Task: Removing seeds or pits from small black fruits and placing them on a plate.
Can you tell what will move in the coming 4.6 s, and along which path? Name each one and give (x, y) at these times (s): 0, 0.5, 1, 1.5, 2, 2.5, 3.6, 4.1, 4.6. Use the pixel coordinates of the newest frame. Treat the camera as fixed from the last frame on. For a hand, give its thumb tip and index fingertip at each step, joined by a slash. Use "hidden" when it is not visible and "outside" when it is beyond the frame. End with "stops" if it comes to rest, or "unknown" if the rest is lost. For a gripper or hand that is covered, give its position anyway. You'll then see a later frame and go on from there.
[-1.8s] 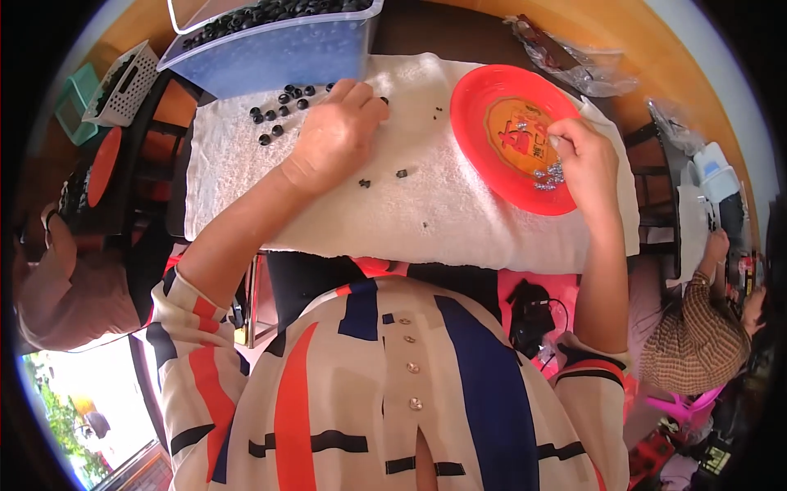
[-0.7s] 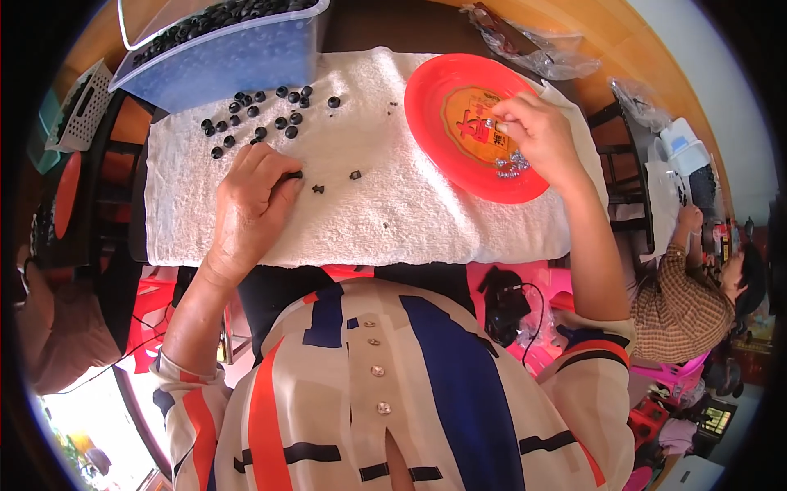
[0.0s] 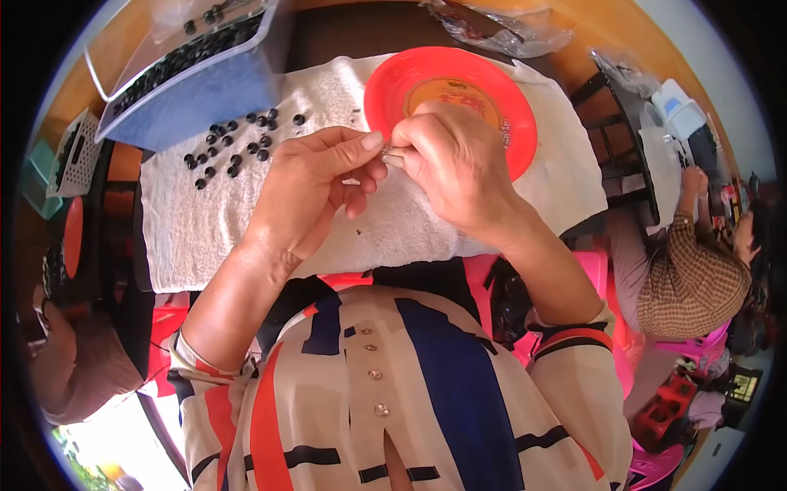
black round bead: hidden hidden (270, 194) (270, 194) (272, 194) (255, 199) (268, 197) (251, 203) (266, 212)
small black insert piece: (290, 206) (290, 206) (290, 206) (290, 206) (290, 206) (290, 206) (290, 206) (290, 206) (277, 195)
left hand: (377, 140)/(383, 152) (415, 116)/(411, 107) (400, 150)/(394, 142) (227, 240)/(226, 235) (274, 202)/(272, 188) (264, 205)/(259, 190) (271, 200)/(273, 190) (252, 203)/(257, 191) (269, 216)/(270, 200)
right hand: (400, 159)/(405, 146) (517, 122)/(508, 116) (505, 105)/(495, 97) (519, 114)/(510, 110) (521, 109)/(504, 98) (347, 150)/(331, 144) (277, 191)/(267, 184) (317, 176)/(303, 175) (298, 196)/(276, 191)

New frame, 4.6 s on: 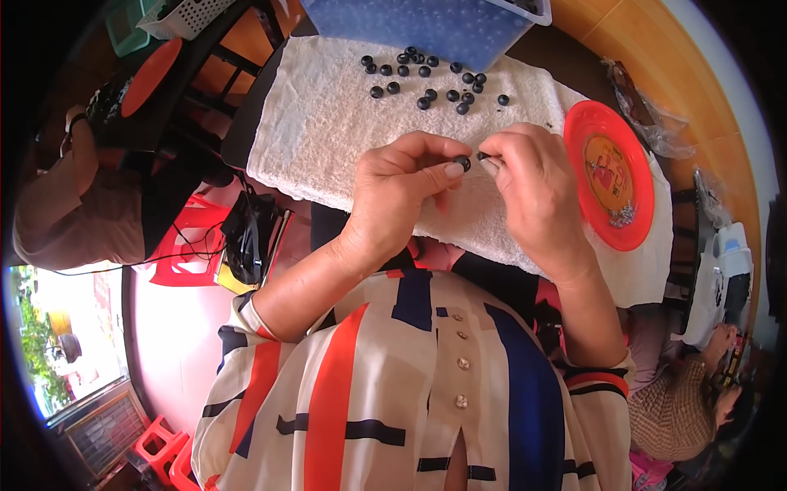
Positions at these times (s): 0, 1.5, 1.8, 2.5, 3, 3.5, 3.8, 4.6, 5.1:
black round bead: (461, 163) (486, 173) (490, 175) (507, 177) (502, 174) (512, 179) (518, 183) hidden hidden
left hand: (457, 169)/(462, 154) (478, 173)/(478, 169) (480, 174)/(481, 170) (490, 174)/(495, 164) (492, 176)/(490, 165) (493, 169)/(500, 170) (492, 163)/(503, 172) outside (501, 181)/(509, 174)
right hand: (499, 169)/(492, 154) (507, 167)/(501, 153) (513, 180)/(504, 160) (513, 187)/(517, 163) (523, 182)/(517, 163) (508, 186)/(520, 165) (511, 188)/(524, 173) (586, 182)/(591, 169) (648, 198)/(648, 189)

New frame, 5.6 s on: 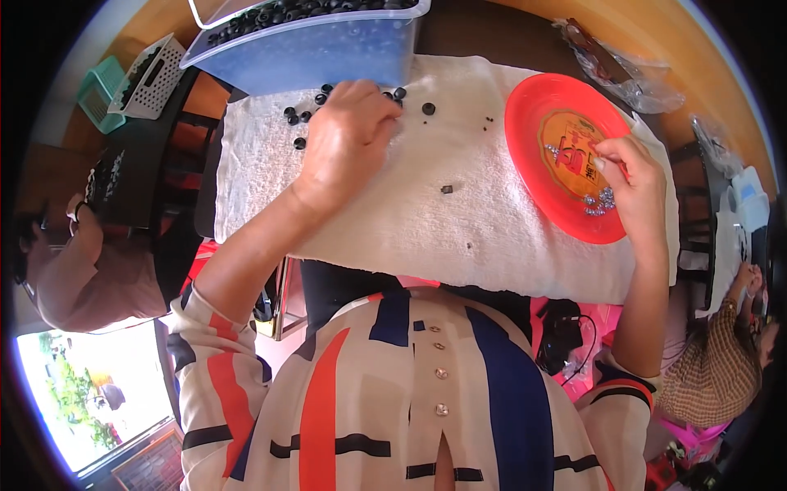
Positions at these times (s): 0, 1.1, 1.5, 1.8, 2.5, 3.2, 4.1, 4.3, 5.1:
black round bead: (428, 109) (423, 173) (416, 180) (438, 186) (459, 200) (439, 210) (399, 205) stops
small black insert piece: (446, 189) (446, 189) (446, 189) (446, 189) (446, 189) (446, 189) (411, 196) (407, 201) hidden
tiny silver metal piece: hidden hidden hidden hidden (482, 192) (438, 204) hidden hidden hidden
left hand: (395, 124)/(398, 117) (410, 167)/(429, 162) (405, 187)/(419, 168) (428, 189)/(438, 172) (448, 203)/(458, 187) (427, 210)/(435, 200) (391, 207)/(397, 198) stops
right hand: (607, 161)/(606, 151) (623, 168)/(617, 159) (623, 167)/(620, 163) (626, 169)/(623, 162) (501, 191)/(490, 173) (463, 204)/(447, 192) (434, 198)/(412, 188) (431, 201)/(408, 191) (423, 219)/(409, 195)

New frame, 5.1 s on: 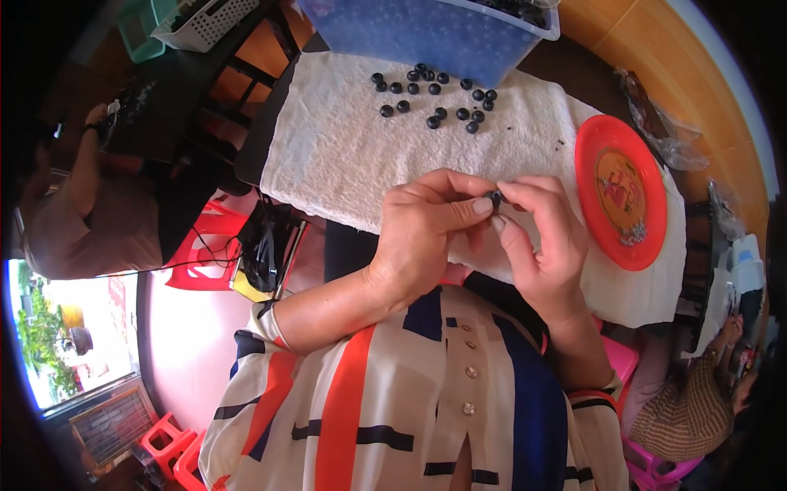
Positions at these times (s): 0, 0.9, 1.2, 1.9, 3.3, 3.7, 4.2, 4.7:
black round bead: (493, 198) (518, 196) (524, 132) hidden hidden hidden hidden hidden
bunch of black beads: (434, 96) (434, 96) (434, 96) (434, 96) (438, 98) (440, 99) (441, 105) (448, 110)
left hand: (486, 196)/(489, 192) (501, 190)/(503, 195) (517, 144)/(508, 136) outside (422, 101)/(418, 68) (430, 104)/(432, 70) (447, 118)/(437, 70) (437, 98)/(436, 75)
right hand: (509, 215)/(510, 189) (512, 193)/(519, 184) (524, 185)/(540, 154) (533, 185)/(537, 170) (470, 101)/(465, 94) (465, 102)/(462, 92) (485, 108)/(476, 95) (470, 128)/(469, 106)

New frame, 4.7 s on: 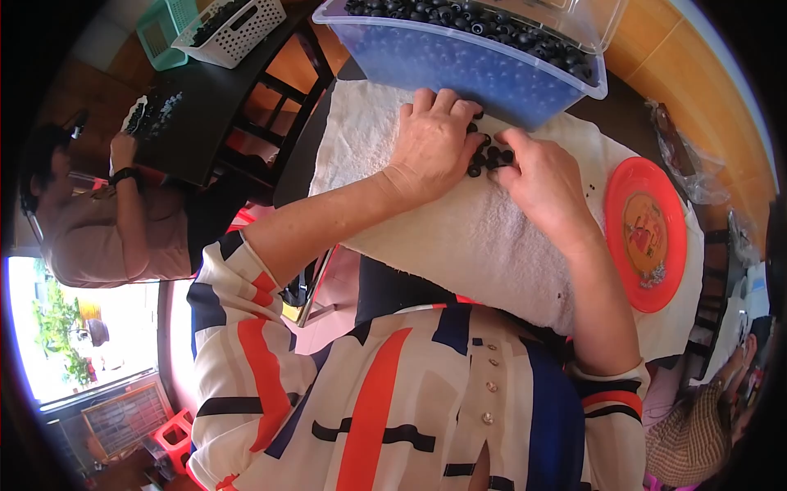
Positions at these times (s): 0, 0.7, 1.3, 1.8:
left hand: (476, 137)/(475, 112) (485, 172)/(487, 114) (487, 168)/(491, 128) (485, 171)/(494, 144)
right hand: (507, 171)/(507, 148) (521, 156)/(518, 145) (511, 148)/(499, 133) (519, 143)/(508, 133)

